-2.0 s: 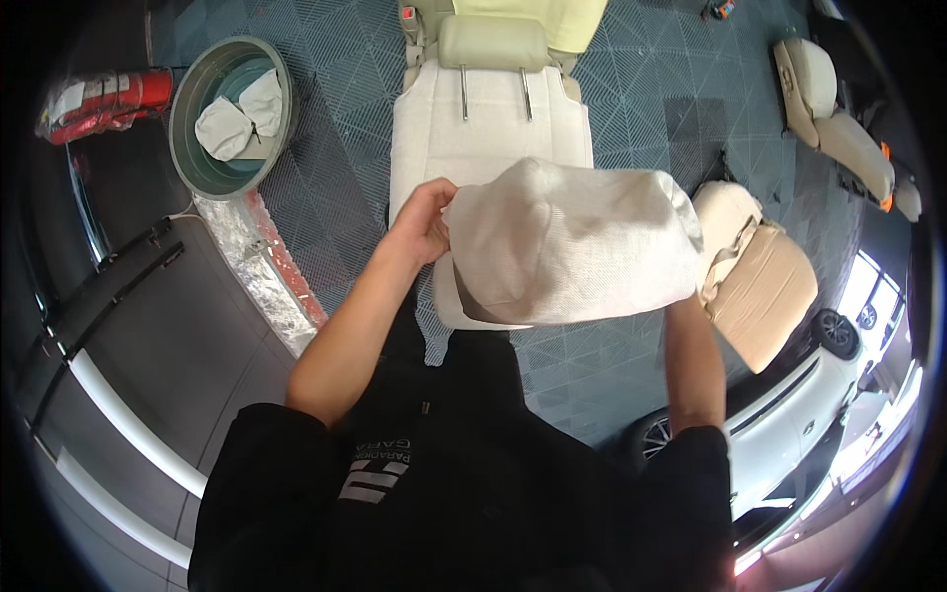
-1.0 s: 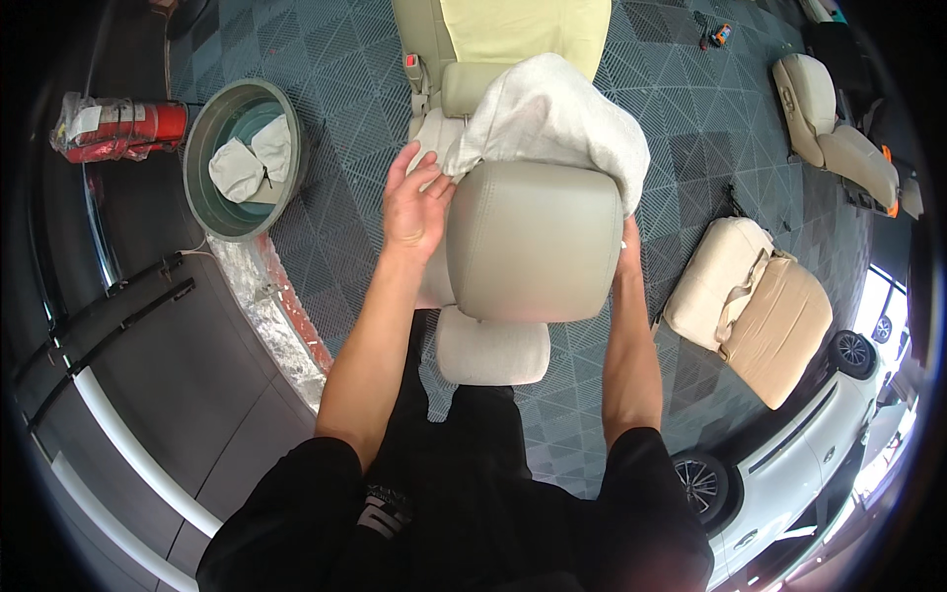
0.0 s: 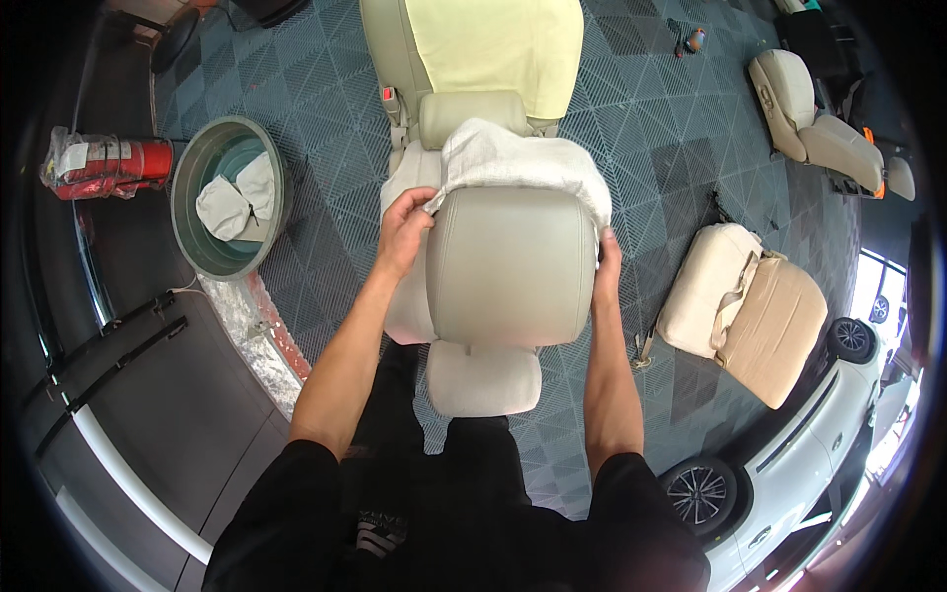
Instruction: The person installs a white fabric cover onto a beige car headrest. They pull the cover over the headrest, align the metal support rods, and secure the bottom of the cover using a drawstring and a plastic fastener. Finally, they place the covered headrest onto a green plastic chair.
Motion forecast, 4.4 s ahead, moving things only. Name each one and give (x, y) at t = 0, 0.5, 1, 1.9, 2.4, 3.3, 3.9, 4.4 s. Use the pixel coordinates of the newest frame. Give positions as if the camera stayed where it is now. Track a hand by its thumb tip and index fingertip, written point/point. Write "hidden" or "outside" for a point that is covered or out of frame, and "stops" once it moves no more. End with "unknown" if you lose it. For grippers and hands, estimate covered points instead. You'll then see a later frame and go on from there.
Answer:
white fabric headrest cover: (518, 160) (511, 174) (520, 175) (532, 207) (538, 257) (515, 271) (528, 261) (567, 268)
beige leather headrest with metal rods: (511, 266) (511, 266) (511, 266) (511, 266) (511, 266) (552, 366) (550, 356) (530, 356)
left hand: (430, 203)/(439, 193) (427, 180)/(423, 199) (433, 203)/(430, 213) (456, 254)/(438, 255) (426, 317)/(433, 310) (465, 330)/(458, 296) (483, 312)/(484, 270) (471, 271)/(458, 245)
right hand: (608, 231)/(596, 222) (592, 226)/(586, 218) (604, 245)/(608, 229) (613, 245)/(593, 241) (628, 279)/(602, 267) (629, 308)/(642, 261) (605, 311)/(589, 282) (586, 332)/(596, 321)

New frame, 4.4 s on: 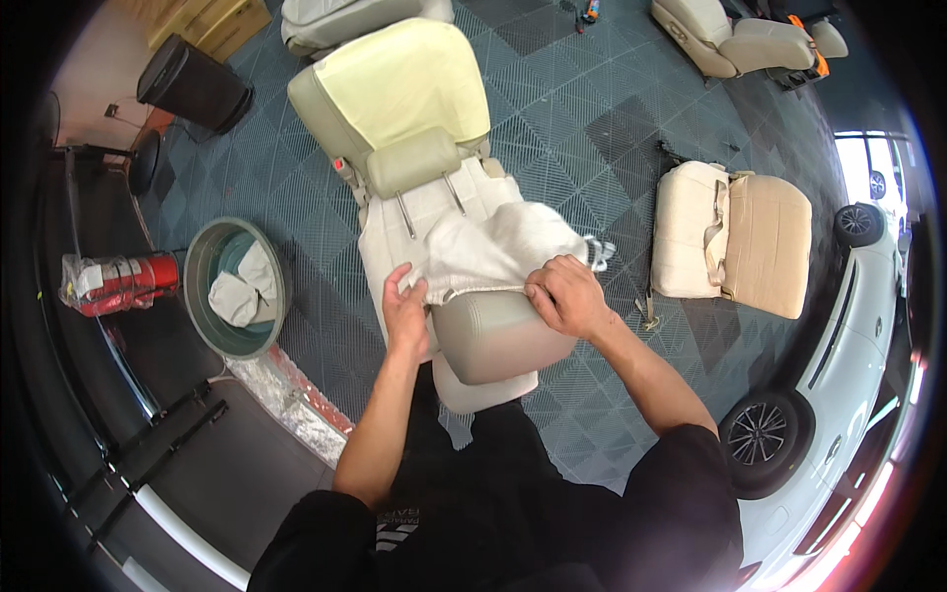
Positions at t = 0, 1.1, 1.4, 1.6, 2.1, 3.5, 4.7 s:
white fabric headrest cover: (500, 252) (524, 299) (512, 300) (600, 306) (589, 209) (526, 231) (528, 346)
beige leather headrest with metal rods: (500, 334) (534, 207) (534, 208) (528, 206) (502, 222) (458, 295) (473, 284)
left hand: (429, 281)/(415, 264) (552, 230)/(540, 185) (529, 222)/(481, 186) (516, 222)/(473, 213) (475, 254)/(440, 223) (463, 249)/(470, 252) (465, 360)/(481, 339)
right hand: (527, 296)/(536, 285) (483, 365)/(492, 363) (544, 347)/(545, 356) (665, 312)/(651, 308) (565, 202)/(557, 211) (517, 309)/(505, 294) (575, 325)/(558, 310)

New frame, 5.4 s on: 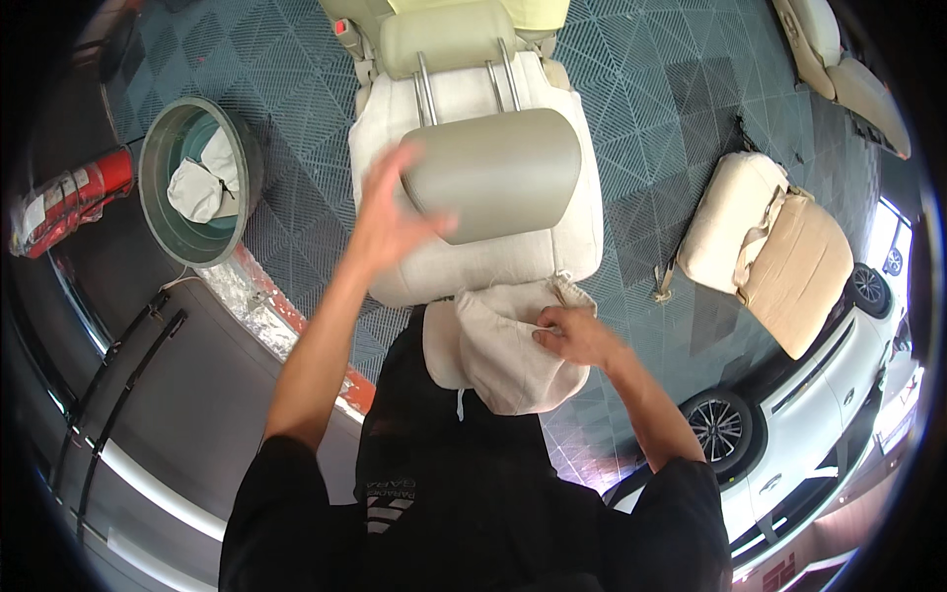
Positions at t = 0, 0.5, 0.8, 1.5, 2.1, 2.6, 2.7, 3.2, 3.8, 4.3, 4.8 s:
white fabric headrest cover: (518, 348) (536, 331) (543, 328) (506, 304) (599, 343) (738, 428) (735, 403) (720, 290) (748, 332) (790, 365) (813, 351)
beige leather headrest with metal rods: (493, 175) (496, 185) (493, 187) (466, 218) (599, 270) (724, 299) (724, 302) (742, 272) (769, 283) (776, 299) (776, 299)
left hand: (450, 223)/(424, 162) (440, 170)/(434, 161) (437, 183)/(432, 165) (400, 258)/(415, 244) (584, 307)/(577, 288) (758, 279)/(738, 264) (763, 272)/(739, 263) (784, 263)/(757, 240) (797, 272)/(786, 262) (806, 343)/(812, 345) (842, 351)/(837, 347)
right hand: (539, 338)/(536, 324) (554, 301)/(555, 302) (544, 298)/(522, 304) (524, 276)/(505, 280) (612, 356)/(621, 342) (742, 382)/(740, 372) (751, 357)/(741, 341) (747, 316)/(733, 299) (757, 340)/(748, 343) (797, 376)/(805, 367) (808, 388)/(810, 378)

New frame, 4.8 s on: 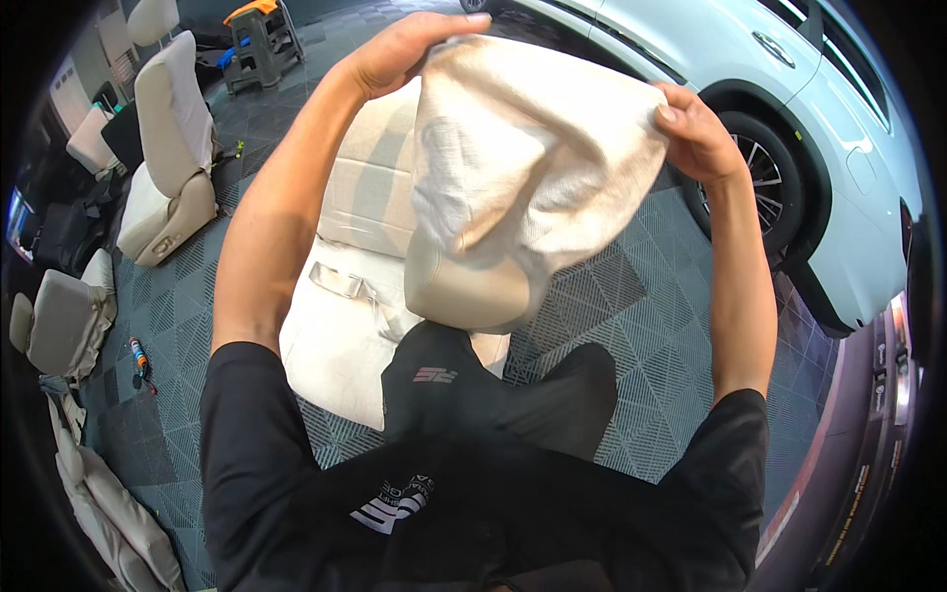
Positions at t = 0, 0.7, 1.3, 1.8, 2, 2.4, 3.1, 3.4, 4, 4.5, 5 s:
white fabric headrest cover: (536, 148) (600, 126) (581, 95) (477, 50) (530, 76) (657, 118) (607, 300) (506, 255) (515, 318) (477, 285) (434, 325)
left hand: (475, 19)/(484, 42) (498, 96)/(483, 93) (551, 39)/(534, 34) outside outside/(450, 1) (483, 45)/(494, 43) (511, 228)/(496, 223) (386, 153)/(451, 138) (422, 187)/(448, 201) (395, 211)/(400, 206) (485, 223)/(492, 205)
right hand: (658, 123)/(623, 112) (633, 7)/(620, 9) outside/(649, 6) outside outside outside (737, 191)/(718, 163) (648, 198)/(623, 202) (650, 231)/(620, 226) (560, 268)/(541, 267) (570, 276)/(560, 245)

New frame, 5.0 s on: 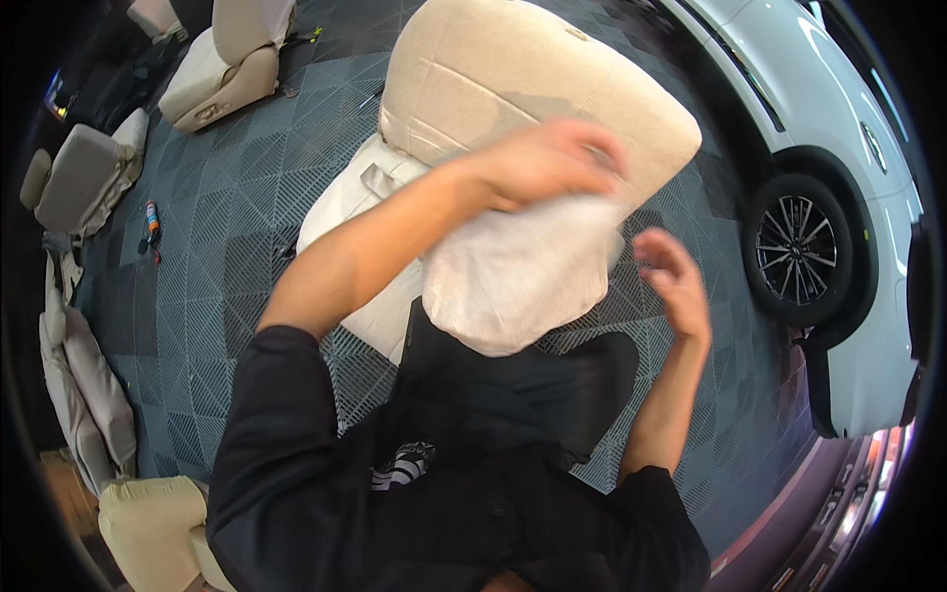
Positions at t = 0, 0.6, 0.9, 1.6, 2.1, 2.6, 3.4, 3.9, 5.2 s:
white fabric headrest cover: (518, 274) (768, 330) (770, 195) (728, 328) (738, 382) (574, 185) (565, 173) (568, 164) (556, 199)
left hand: (614, 189)/(622, 174) (648, 152)/(658, 156) (631, 152)/(682, 163) (557, 126)/(621, 139) (615, 216)/(647, 216) (479, 148)/(486, 148) (487, 134)/(496, 129) (484, 134)/(496, 138) (469, 164)/(472, 168)
right hand: (655, 273)/(648, 238) (863, 229)/(841, 214) unknown

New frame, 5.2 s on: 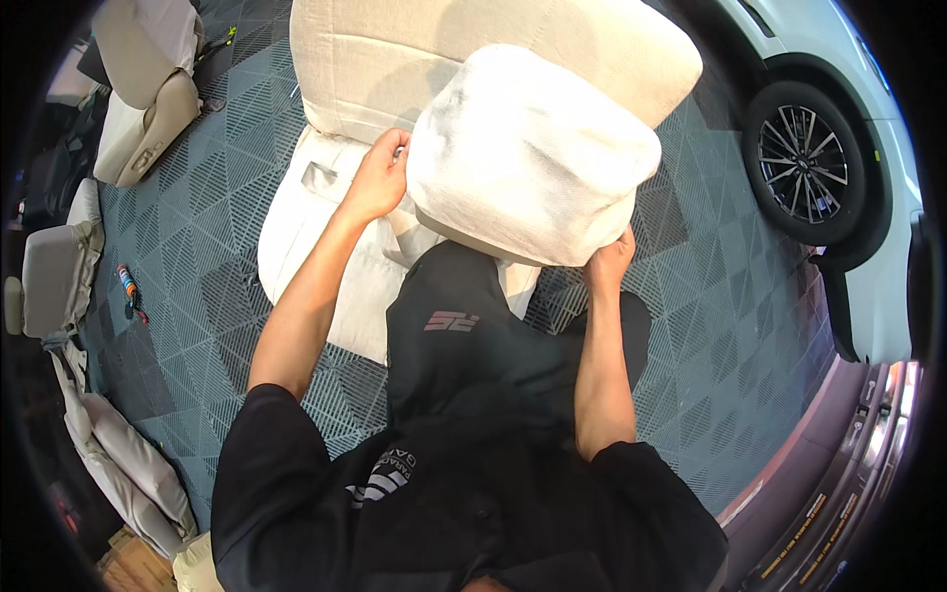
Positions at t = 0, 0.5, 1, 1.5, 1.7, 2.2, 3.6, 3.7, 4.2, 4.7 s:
white fabric headrest cover: (530, 155) (541, 173) (543, 176) (505, 278) (502, 315) (498, 334) (506, 306) (516, 304) (548, 215) (522, 117)
beige leather headrest with metal rods: (473, 243) hidden hidden hidden hidden (440, 246) hidden hidden (504, 283) (516, 225)
left hand: (413, 141)/(420, 142) (430, 154)/(429, 127) (437, 155)/(456, 135) (415, 240)/(426, 215) (415, 267)/(424, 234) (408, 279)/(414, 248) (428, 230)/(424, 244) (428, 227)/(425, 241) (425, 188)/(428, 210) (414, 164)/(411, 158)
right hand: (604, 213)/(602, 203) (607, 218)/(614, 207) (614, 219)/(616, 212) (565, 264)/(557, 257) (581, 259)/(585, 253) (488, 263)/(486, 252) (459, 220)/(480, 234) (481, 216)/(502, 226) (629, 191)/(582, 192) (623, 148)/(607, 145)

